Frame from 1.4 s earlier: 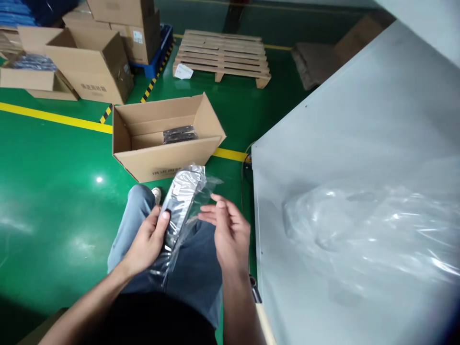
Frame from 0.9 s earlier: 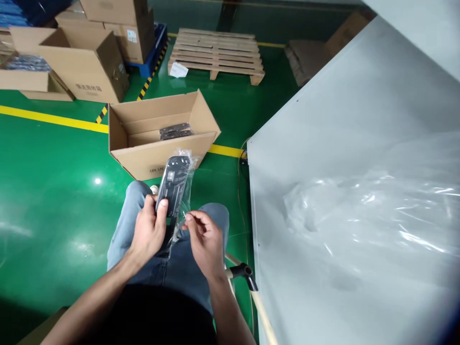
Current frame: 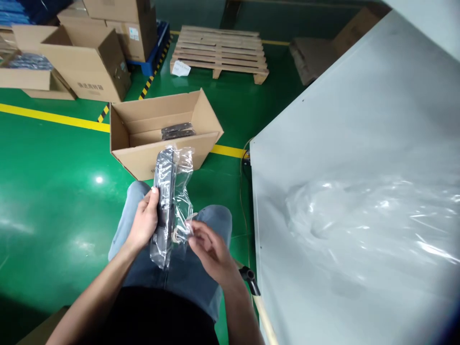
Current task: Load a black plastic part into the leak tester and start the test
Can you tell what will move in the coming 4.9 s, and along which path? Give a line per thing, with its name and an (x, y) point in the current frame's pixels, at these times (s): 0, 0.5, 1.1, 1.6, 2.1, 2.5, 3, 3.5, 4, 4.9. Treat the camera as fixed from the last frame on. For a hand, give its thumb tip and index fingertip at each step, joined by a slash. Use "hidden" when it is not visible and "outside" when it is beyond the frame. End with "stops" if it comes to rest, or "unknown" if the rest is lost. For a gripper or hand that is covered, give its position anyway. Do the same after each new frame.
long black plastic part: (163, 207) (177, 248) (186, 237) (165, 248) (159, 245) (164, 238) (161, 248) (162, 210) (162, 217) (176, 210)
small clear plastic bag: (173, 204) (186, 255) (199, 239) (186, 249) (182, 247) (183, 241) (180, 249) (179, 204) (184, 217) (187, 224)
left hand: (158, 184)/(165, 201) (180, 219)/(183, 235) (193, 232)/(192, 227) (174, 221)/(186, 247) (161, 217)/(177, 244) (167, 220)/(176, 235) (168, 218)/(177, 239) (156, 189)/(170, 207) (145, 182)/(164, 191) (160, 215)/(175, 197)
right hand: (190, 231)/(186, 220) (230, 189)/(215, 191) (245, 200)/(229, 189) (242, 201)/(232, 184) (236, 208)/(228, 189) (240, 209)/(231, 193) (230, 203)/(220, 204) unknown

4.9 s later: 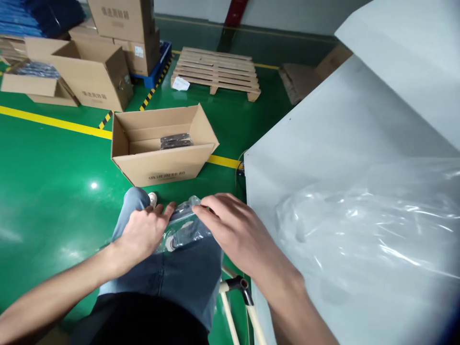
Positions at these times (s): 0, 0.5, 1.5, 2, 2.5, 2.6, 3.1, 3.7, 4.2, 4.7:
long black plastic part: (172, 215) (163, 216) (161, 199) (165, 199) (171, 213) (169, 212) (184, 216) (191, 213) (187, 213) (187, 215)
small clear plastic bag: (183, 228) (182, 205) (166, 189) (166, 200) (175, 216) (175, 217) (188, 226) (196, 222) (193, 225) (191, 212)
left hand: (156, 220)/(171, 204) (177, 218)/(175, 203) (165, 191)/(156, 190) (163, 183)/(157, 186) (166, 193)/(160, 197) (164, 193)/(159, 197) (138, 182)/(141, 185) (147, 194)/(151, 191) (154, 203)/(155, 196) (164, 191)/(157, 187)
right hand: (207, 208)/(196, 213) (220, 196)/(248, 168) (173, 233)/(174, 225) (166, 246)/(161, 238) (209, 232)/(187, 218) (200, 231)/(193, 216) (209, 234)/(217, 222) (218, 228)/(228, 222) (215, 231)/(225, 224) (211, 228)/(223, 223)

